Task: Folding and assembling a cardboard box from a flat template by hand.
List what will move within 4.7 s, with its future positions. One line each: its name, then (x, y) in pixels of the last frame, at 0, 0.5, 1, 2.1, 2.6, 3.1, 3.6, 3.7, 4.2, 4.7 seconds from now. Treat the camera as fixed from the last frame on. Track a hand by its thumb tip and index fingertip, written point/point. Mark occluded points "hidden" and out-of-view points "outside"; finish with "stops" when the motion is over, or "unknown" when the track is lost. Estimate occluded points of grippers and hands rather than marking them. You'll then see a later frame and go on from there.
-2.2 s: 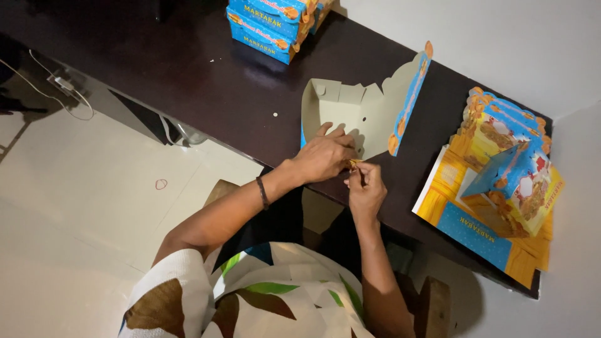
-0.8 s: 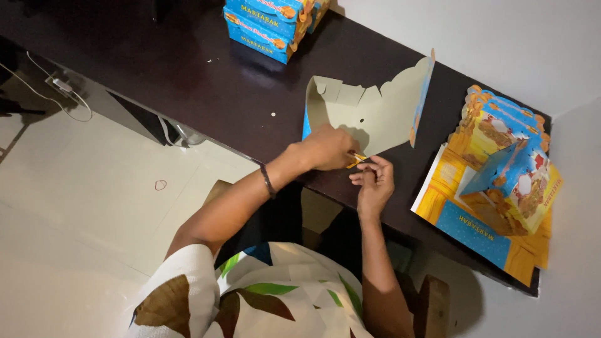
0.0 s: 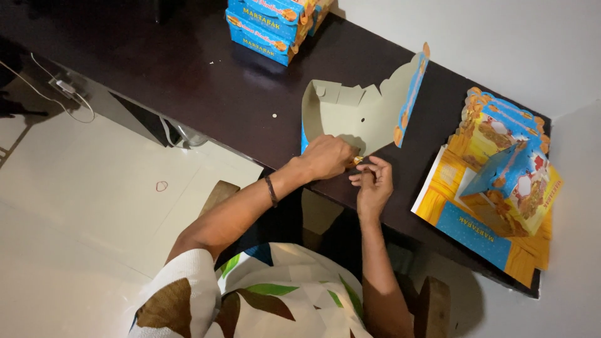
blue and yellow cardboard box with scalloped lid: (359, 115) (361, 115) (361, 115) (373, 113) (377, 119) (380, 118) (379, 126) (382, 125) (377, 126) (372, 119)
left hand: (345, 160)/(344, 161) (356, 154)/(347, 147) (310, 87)/(319, 78) (328, 140)/(328, 132) (360, 189)/(368, 173) (387, 215)/(395, 209) (340, 194)/(347, 195) (331, 181)/(338, 181) (334, 157)/(347, 143) (341, 156)/(351, 147)
right hand: (366, 171)/(371, 159) (367, 171)/(372, 159) (368, 173)/(370, 169) (383, 169)/(401, 154) (410, 166)/(430, 156) (398, 171)/(402, 157) (422, 163)/(415, 157) (427, 159)/(418, 153) (424, 153)/(417, 146) (363, 160)/(368, 144)

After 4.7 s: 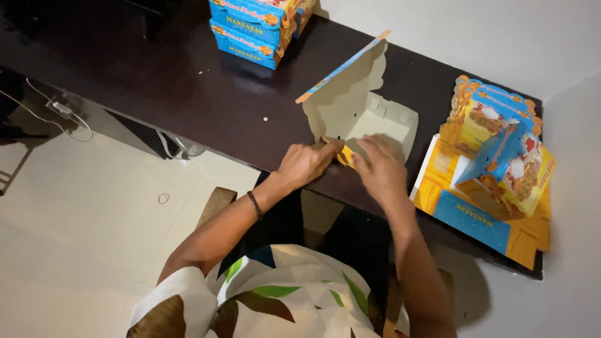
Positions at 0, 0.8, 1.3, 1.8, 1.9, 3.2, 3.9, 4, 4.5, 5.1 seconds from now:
blue and yellow cardboard box with scalloped lid: (360, 115) (353, 114) (352, 114) (355, 113) (358, 112) (374, 114) (368, 115) (368, 116) (367, 115) (362, 117)
left hand: (331, 153)/(340, 144) (323, 156)/(320, 157) (322, 156)/(320, 153) (335, 152)/(332, 157) (338, 151)/(334, 157) (336, 154)/(351, 150) (338, 165)/(346, 162) (336, 164)/(345, 162) (341, 170)/(354, 166) (344, 167)/(347, 174)
right hand: (354, 156)/(358, 140) (349, 166)/(352, 171) (353, 167)/(351, 172) (351, 169)/(345, 168) (351, 168)/(351, 171) (361, 160)/(365, 160) (355, 168)/(359, 169) (353, 167)/(361, 172) (356, 170)/(365, 179) (361, 173)/(369, 177)

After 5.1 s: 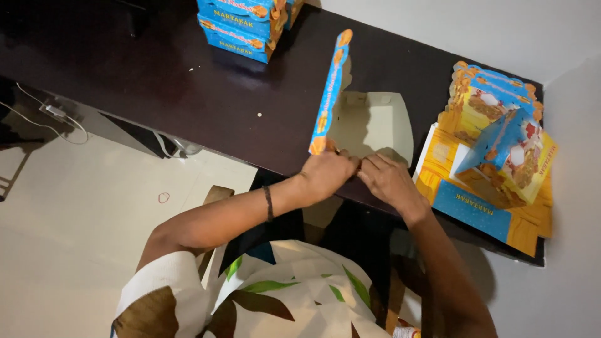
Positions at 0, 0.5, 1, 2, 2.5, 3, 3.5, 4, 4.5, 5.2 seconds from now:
blue and yellow cardboard box with scalloped lid: (358, 111) (370, 113) (375, 113) (380, 113) (370, 113) (377, 112) (378, 111) (381, 108) (360, 112) (364, 119)
left hand: (341, 163)/(345, 170) (354, 159)/(350, 163) (360, 161)/(353, 162) (364, 156)/(363, 162) (362, 156)/(359, 155) (367, 162)/(361, 162) (367, 162)/(363, 167) (367, 152)/(368, 141) (335, 155)/(334, 168) (329, 160)/(333, 164)
right hand: (358, 169)/(366, 172) (367, 171)/(370, 177) (367, 169)/(374, 182) (370, 171)/(378, 181) (371, 168)/(376, 181) (371, 168)/(377, 179) (374, 169)/(380, 179) (373, 163)/(378, 170) (343, 168)/(336, 161) (331, 146)/(343, 148)

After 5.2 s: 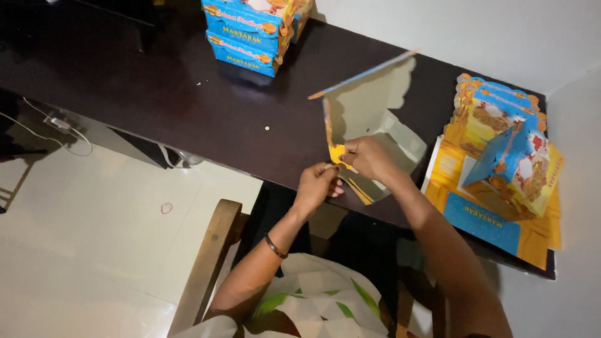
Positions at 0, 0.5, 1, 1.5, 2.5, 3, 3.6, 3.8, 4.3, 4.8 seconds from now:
blue and yellow cardboard box with scalloped lid: (371, 131) (386, 143) stops
right hand: (338, 158)/(350, 160) (350, 176)/(356, 173) (348, 166)/(354, 173) (355, 165)/(366, 170) (352, 171)/(349, 169) (351, 172)/(350, 169) (354, 170)/(351, 168) stops

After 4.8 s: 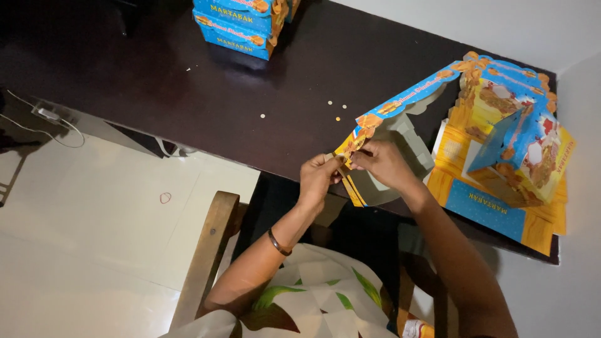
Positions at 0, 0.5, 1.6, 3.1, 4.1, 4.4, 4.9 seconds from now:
left hand: (342, 159)/(337, 168) (344, 160)/(341, 166) (343, 158)/(348, 165) (341, 163)/(336, 158) (340, 164)/(335, 154) (340, 164)/(335, 154) (333, 168)/(334, 160)
right hand: (352, 155)/(349, 157) (351, 159)/(349, 155) (355, 159)/(354, 153) (347, 167)/(344, 157) (348, 170)/(351, 165) (349, 168)/(351, 165) (352, 172)/(354, 174)

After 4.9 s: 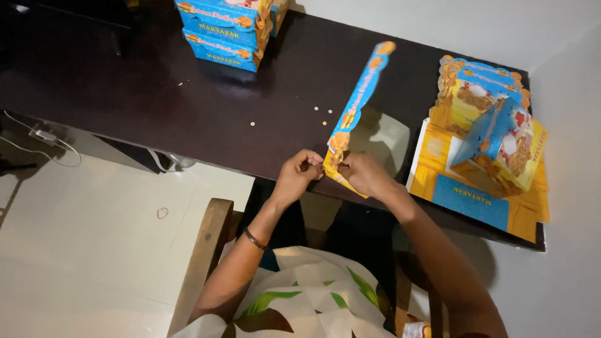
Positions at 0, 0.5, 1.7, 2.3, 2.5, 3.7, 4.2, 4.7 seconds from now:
blue and yellow cardboard box with scalloped lid: (364, 126) (348, 120) (354, 115) (363, 114) (366, 113) (370, 120) stops
left hand: (321, 168)/(321, 160) (311, 169)/(313, 162) (332, 178)/(329, 149) (359, 157)/(348, 120) (354, 155)/(354, 124) (360, 171)/(370, 140) (358, 169)/(375, 158) (365, 172)/(372, 166)
right hand: (339, 171)/(341, 173) (339, 176)/(346, 178) (343, 169)/(349, 171) (344, 177)/(344, 171) (371, 164)/(366, 159) (379, 171)/(378, 174) (388, 168)/(386, 173) (389, 171)/(388, 175)

